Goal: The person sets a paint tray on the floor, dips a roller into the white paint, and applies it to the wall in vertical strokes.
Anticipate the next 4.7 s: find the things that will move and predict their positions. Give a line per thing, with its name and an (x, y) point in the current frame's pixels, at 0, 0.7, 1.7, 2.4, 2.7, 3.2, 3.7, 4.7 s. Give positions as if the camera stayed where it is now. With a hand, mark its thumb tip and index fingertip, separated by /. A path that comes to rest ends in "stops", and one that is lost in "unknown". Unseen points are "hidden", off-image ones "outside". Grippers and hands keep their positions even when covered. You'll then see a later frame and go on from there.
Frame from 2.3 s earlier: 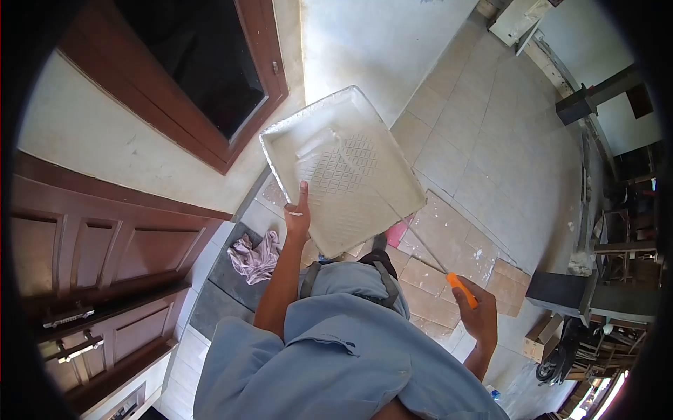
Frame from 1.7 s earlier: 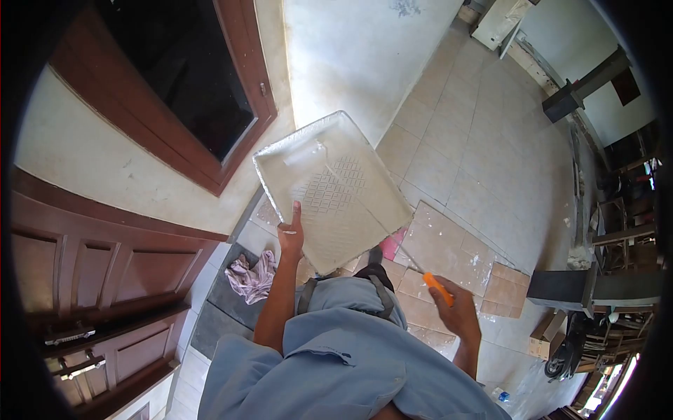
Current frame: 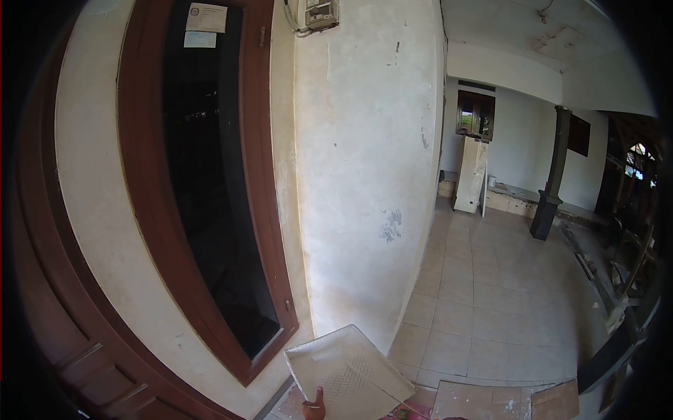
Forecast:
white paint tray: (347, 380) (337, 371) (355, 335) (345, 333) (340, 333) (337, 336) (329, 360) (325, 384)
long paint roller with orange handle: (400, 403) (391, 388) (398, 356) (397, 366) (399, 368) (390, 374) (371, 402) (356, 405)
left hand: (323, 394)/(316, 394) (314, 387)/(312, 388) (326, 348)/(328, 359) (320, 339)/(319, 351) (316, 338)/(313, 352) (312, 340)/(312, 352) (308, 375)/(306, 388) (313, 393)/(312, 403)
right hand: outside (435, 414)/outside (448, 378)/(449, 381) (439, 396)/(441, 400) (445, 399)/(447, 405) (429, 409)/(430, 414) outside (371, 415)/(374, 418)

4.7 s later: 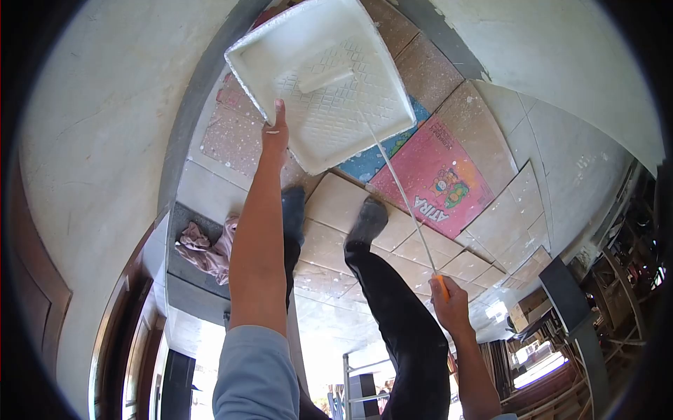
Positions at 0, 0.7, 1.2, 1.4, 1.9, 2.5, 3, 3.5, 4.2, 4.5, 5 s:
long paint roller with orange handle: (400, 187) (415, 204) (423, 209) (422, 204) (416, 226) (408, 257) (381, 256) (360, 389) hidden hidden hidden
left hand: (281, 103)/(278, 120) (284, 397)/(255, 384) (305, 389)/(300, 380) (306, 390)/(304, 383) (307, 389)/(302, 384) (249, 407)/(237, 398) (201, 406)/(197, 396) (183, 396)/(186, 389) unknown
right hand: (433, 282)/(433, 279) (449, 298)/(447, 281) (457, 298)/(455, 283) (454, 293)/(454, 273) (437, 304)/(429, 298) (413, 325)/(388, 338) (384, 319)/(365, 333) outside unknown

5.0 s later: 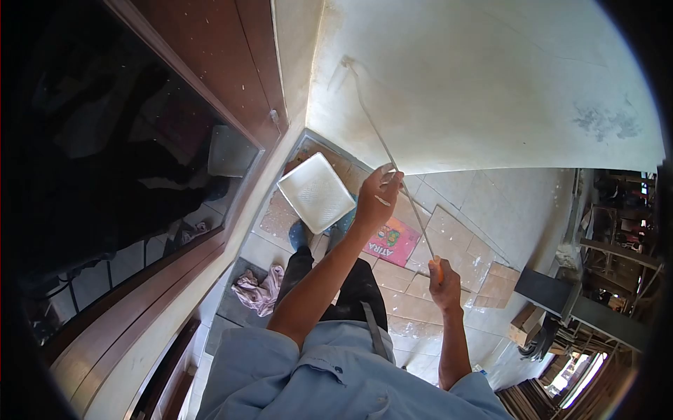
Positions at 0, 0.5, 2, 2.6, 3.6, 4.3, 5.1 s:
long paint roller with orange handle: (401, 181) (421, 181) (440, 197) (414, 170) (420, 164) (391, 146) (399, 153)
left hand: (400, 174)/(396, 167) (425, 199)/(421, 191) (443, 217)/(438, 211) (424, 190)/(419, 186) (422, 184)/(417, 177) (396, 156)/(388, 149) (404, 168)/(397, 160)
right hand: (431, 264)/(435, 262) (437, 275)/(442, 274) (448, 280)/(451, 282) (438, 262)/(440, 261) (444, 257)/(448, 255) (427, 232)/(432, 230) (430, 245)/(436, 242)

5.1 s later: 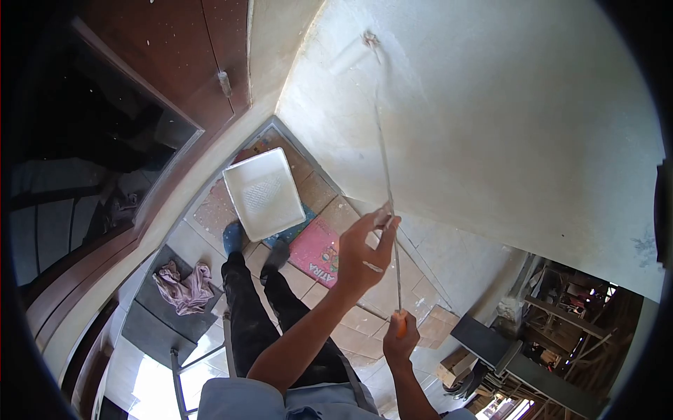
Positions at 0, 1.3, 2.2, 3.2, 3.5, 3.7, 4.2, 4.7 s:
long paint roller with orange handle: (388, 189) (373, 167) (382, 203) (354, 181) (381, 214) (342, 169) (331, 162) (332, 160)
left hand: (395, 219)/(386, 203) (379, 190)/(375, 177) (388, 233)/(384, 223) (362, 202)/(359, 193) (383, 243)/(380, 234) (351, 195)/(349, 188) (338, 182)/(337, 177) (339, 177)/(332, 170)
right hand: (391, 314)/(398, 309) (391, 293)/(398, 289) (386, 320)/(389, 319) (370, 300)/(375, 299) (382, 323)/(385, 324) (358, 291)/(362, 290) (347, 282)/(354, 281) (346, 280)/(353, 277)

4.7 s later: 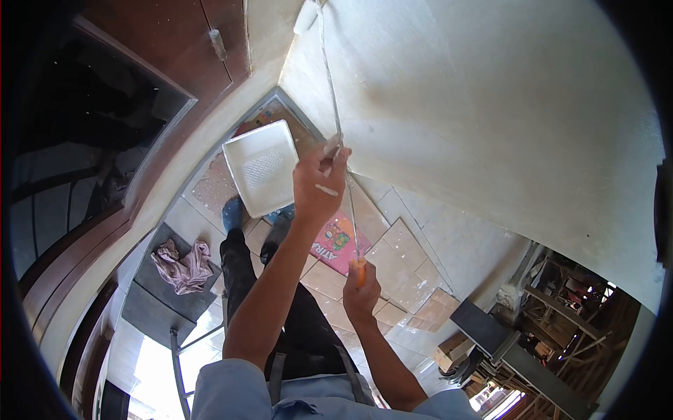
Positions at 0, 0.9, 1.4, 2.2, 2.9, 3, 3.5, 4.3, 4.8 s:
long paint roller with orange handle: (340, 131) (343, 135) (352, 140) (373, 144) (359, 127) (366, 140) (399, 132) (433, 130) (434, 109)
left hand: (348, 150)/(340, 142) (348, 158)/(347, 151) (358, 165)/(356, 157) (382, 172)/(374, 159) (365, 155)/(358, 143) (371, 171)/(365, 159) (405, 169)/(399, 157) (446, 169)/(439, 158) (454, 152)/(447, 140)
right hand: (351, 265)/(358, 261) (353, 267)/(360, 264) (361, 277)/(367, 274) (377, 285)/(385, 281) (366, 276)/(376, 273) (368, 284)/(377, 281) (401, 280)/(407, 276) (448, 292)/(451, 288) (449, 295)/(454, 289)

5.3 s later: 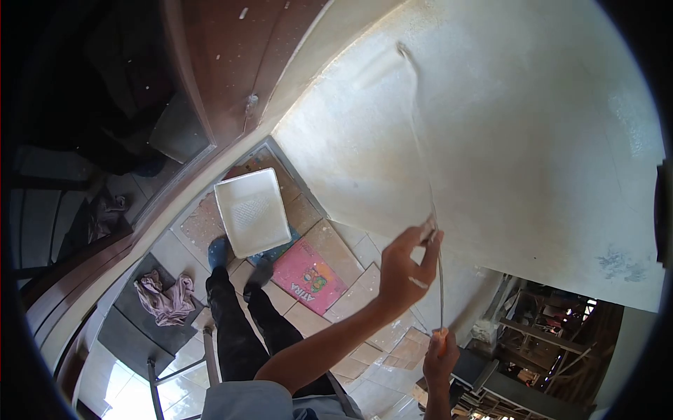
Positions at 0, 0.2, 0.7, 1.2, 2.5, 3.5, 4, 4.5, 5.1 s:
long paint roller with orange handle: (431, 197) (424, 179) (431, 202) (440, 201) (490, 190) (460, 194) (508, 190) (504, 197) (504, 199)
left hand: (442, 235)/(435, 231) (435, 208)/(430, 202) (440, 237)/(435, 233) (446, 237)/(441, 227) (500, 238)/(494, 231) (468, 244)/(462, 230) (520, 247)/(511, 230) (512, 254)/(507, 237) (516, 245)/(513, 232)
right hand: (433, 334)/(436, 334) (435, 326)/(438, 323) (430, 338)/(432, 335) (436, 340)/(439, 337) (481, 345)/(478, 343) (444, 351)/(446, 344) (480, 352)/(478, 345) (472, 354)/(474, 344) (489, 353)/(487, 343)

